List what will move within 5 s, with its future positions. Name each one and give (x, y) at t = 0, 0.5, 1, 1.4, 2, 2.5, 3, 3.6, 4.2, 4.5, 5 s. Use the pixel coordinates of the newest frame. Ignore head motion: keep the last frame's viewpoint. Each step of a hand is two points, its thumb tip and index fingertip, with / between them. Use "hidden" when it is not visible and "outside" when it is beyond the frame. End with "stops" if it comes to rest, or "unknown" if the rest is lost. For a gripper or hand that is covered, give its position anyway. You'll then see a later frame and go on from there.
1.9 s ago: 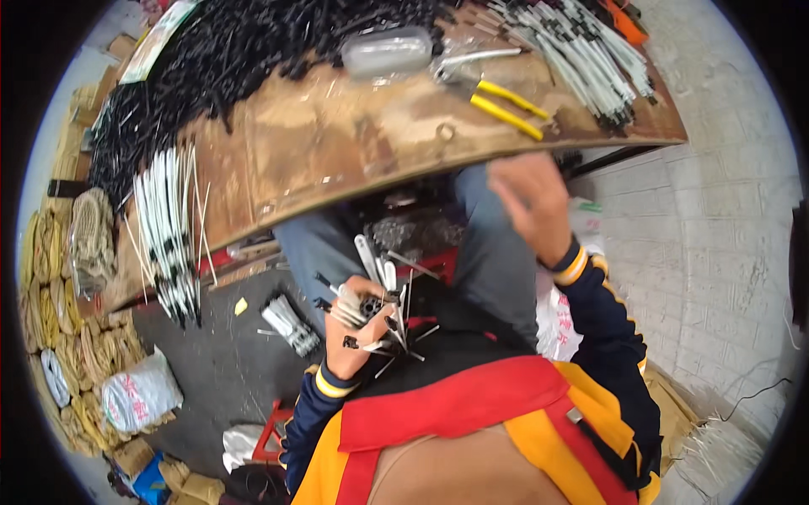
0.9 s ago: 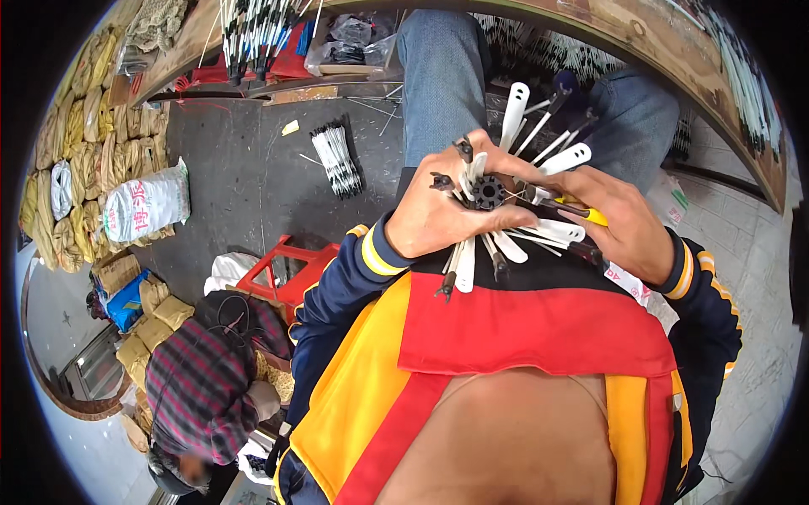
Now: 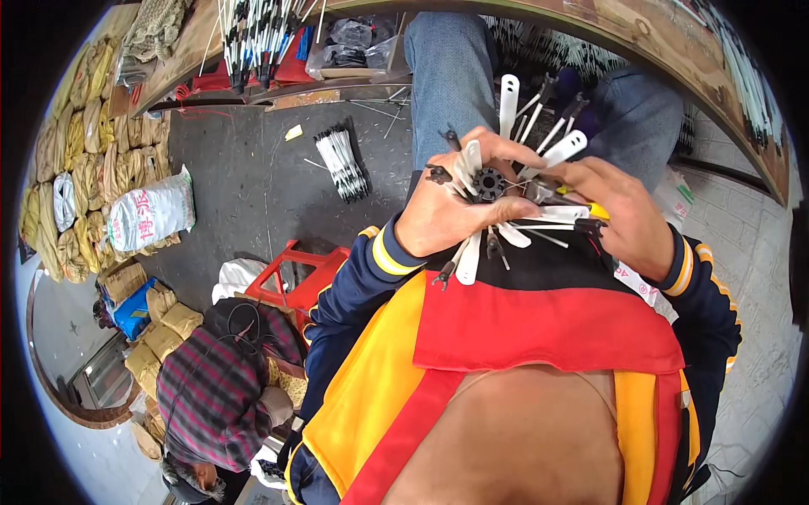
yellow-handled cutting pliers: (571, 199) (557, 176) (599, 223) (584, 166) (566, 154) (580, 154) (582, 192) (568, 179) (559, 153) (559, 148) (573, 193)
white umbrella frame with black hub: (489, 183) (492, 174) (515, 204) (517, 174) (509, 170) (514, 175) (510, 173) (487, 150) (471, 131) (479, 151) (487, 175)
left hand: (533, 216)/(536, 166) (532, 211)/(529, 162) (542, 244)/(533, 199) (536, 212)/(529, 163) (527, 194)/(519, 160) (525, 189)/(523, 164) (521, 202)/(525, 170) (521, 183)/(527, 141) (502, 164)/(522, 117) (517, 189)/(526, 140) (522, 217)/(514, 181)
right hand: (578, 210)/(560, 180) (565, 175)/(551, 137) (610, 290)/(600, 233) (615, 199)/(601, 135) (602, 185)/(584, 113) (646, 192)/(608, 127) (579, 238)/(575, 181) (583, 232)/(572, 171) (580, 173)/(573, 129) (580, 176)/(574, 123) (574, 217)/(569, 211)

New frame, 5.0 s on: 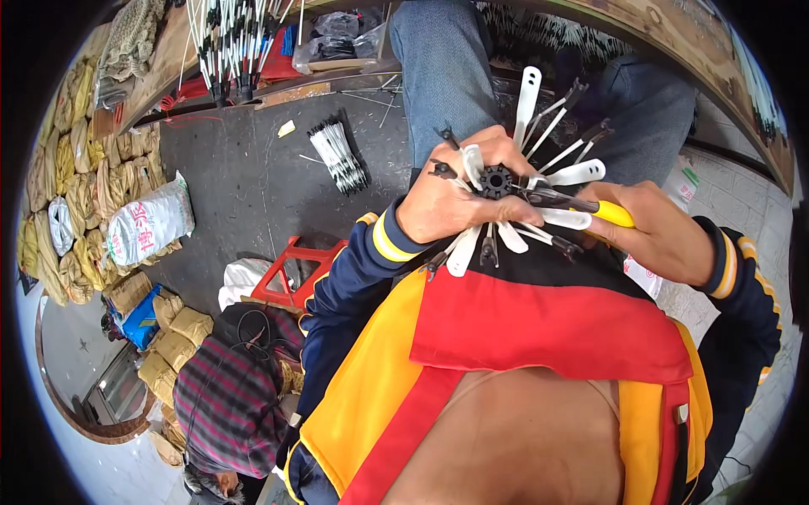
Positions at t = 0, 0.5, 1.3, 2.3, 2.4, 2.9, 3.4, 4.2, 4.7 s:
yellow-handled cutting pliers: (589, 207) (600, 226) (596, 120) (721, 52) stops
white umbrella frame with black hub: (496, 182) (506, 194) (363, 126) hidden hidden hidden hidden hidden hidden
bunch of white umbrella ribs with black joints: hidden hidden hidden hidden hidden hidden (711, 33) (680, 24) hidden
left hand: (533, 226)/(524, 188) (536, 246)/(530, 209) (370, 105)/(381, 89) unknown
right hand: (586, 224)/(581, 216) (597, 241)/(604, 237) (601, 128)/(576, 115) unknown

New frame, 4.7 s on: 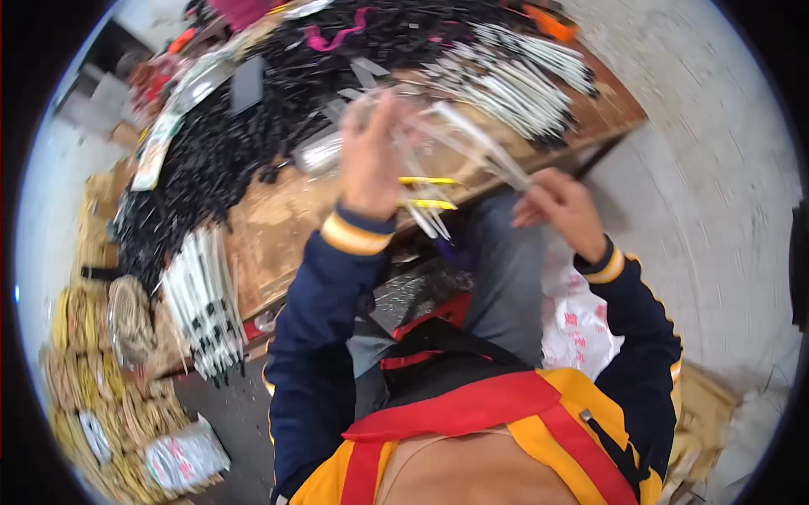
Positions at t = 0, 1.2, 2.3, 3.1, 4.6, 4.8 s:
bunch of white umbrella ribs with black joints: (404, 170) (421, 157) (400, 188) (398, 191) (405, 197) (404, 202)
left hand: (391, 100)/(388, 93) (391, 98)/(392, 86) (378, 141)/(363, 130) (383, 117)/(398, 115) (412, 129)/(408, 127) (396, 139)/(392, 129)
right hand: (534, 187)/(525, 194) (599, 147)/(600, 133) (528, 206)/(528, 202) (530, 212)/(525, 209) (514, 249)/(509, 248) (501, 272)/(493, 273)

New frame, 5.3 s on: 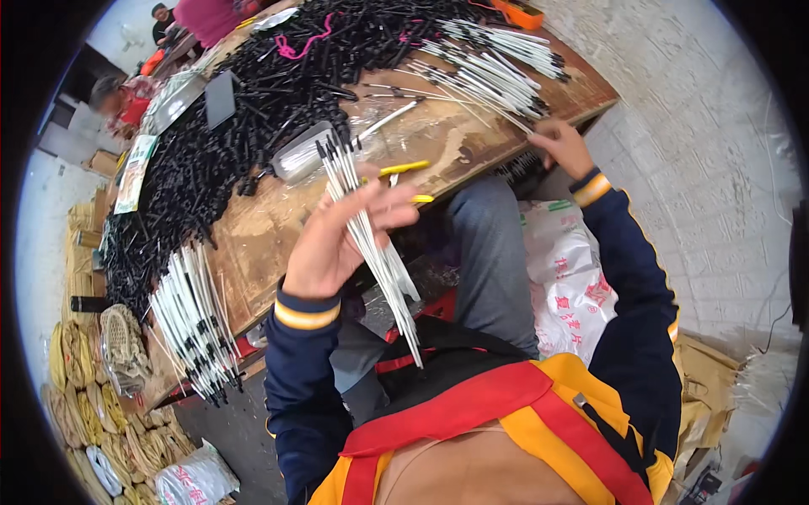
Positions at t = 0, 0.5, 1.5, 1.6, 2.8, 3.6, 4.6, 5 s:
yellow-handled cutting pliers: (399, 182) (399, 182) (399, 182) (399, 182) (399, 182) (343, 208) hidden hidden
bunch of white umbrella ribs with black joints: (365, 237) (353, 211) (303, 344) (295, 349) (301, 282) (310, 345) (340, 289) (319, 263)
left hand: (359, 189)/(375, 172) (326, 150)/(326, 129) (259, 312)/(243, 267) (264, 330)/(248, 284) (280, 234)/(288, 213) (291, 319)/(278, 293) (363, 291)/(365, 277) (337, 263)/(344, 245)
right hand: (530, 135)/(533, 137) (503, 191)/(489, 198) (500, 167)/(503, 168) (505, 146)/(511, 145) (465, 254)/(458, 250) (376, 197)/(355, 169) (314, 143)/(311, 135) (308, 137)/(309, 133)

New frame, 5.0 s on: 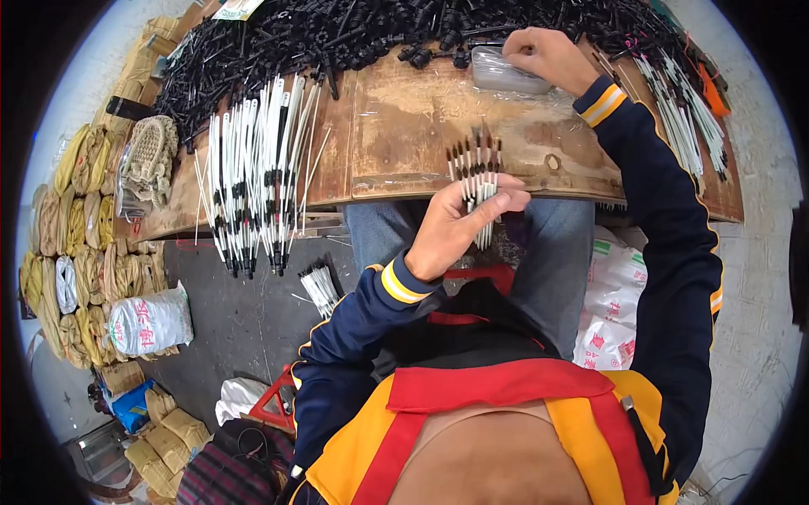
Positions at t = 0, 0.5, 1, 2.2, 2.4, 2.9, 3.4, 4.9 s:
bunch of white umbrella ribs with black joints: (478, 186) (473, 254) (476, 266) (479, 268) (478, 269) (481, 269) (483, 271) (495, 211)
thin metal wire: hidden (494, 228) (493, 237) (495, 240) (498, 240) (498, 241) (501, 246) (537, 220)
left hand: (503, 199)/(515, 186) (491, 253)/(502, 243) (494, 264)/(507, 256) (498, 267)/(511, 257) (496, 266)/(511, 256) (499, 268)/(514, 258) (502, 272)/(516, 263) (518, 225)/(529, 216)
right hand: (514, 56)/(513, 53) (522, 245)/(507, 222) (528, 262)/(508, 239) (538, 260)/(514, 238) (540, 263)/(517, 241) (542, 266)/(517, 241) (545, 264)/(523, 241) (512, 66)/(509, 59)

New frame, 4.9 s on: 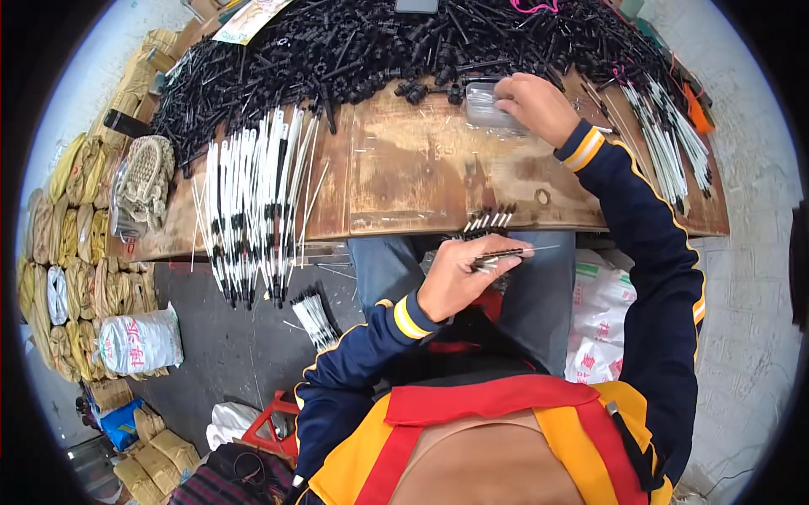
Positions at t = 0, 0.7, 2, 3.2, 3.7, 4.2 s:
bunch of white umbrella ribs with black joints: (488, 242) (484, 208) (480, 223) (489, 222) (491, 220) (496, 219)
thin metal wire: (528, 250) hidden (472, 230) (484, 226) (473, 219) (480, 218)
right hand: (504, 98)/(501, 90) (533, 149)/(526, 134) (547, 225)/(524, 196) (552, 215)/(530, 192) (557, 206)/(539, 187) (549, 218)/(533, 186)

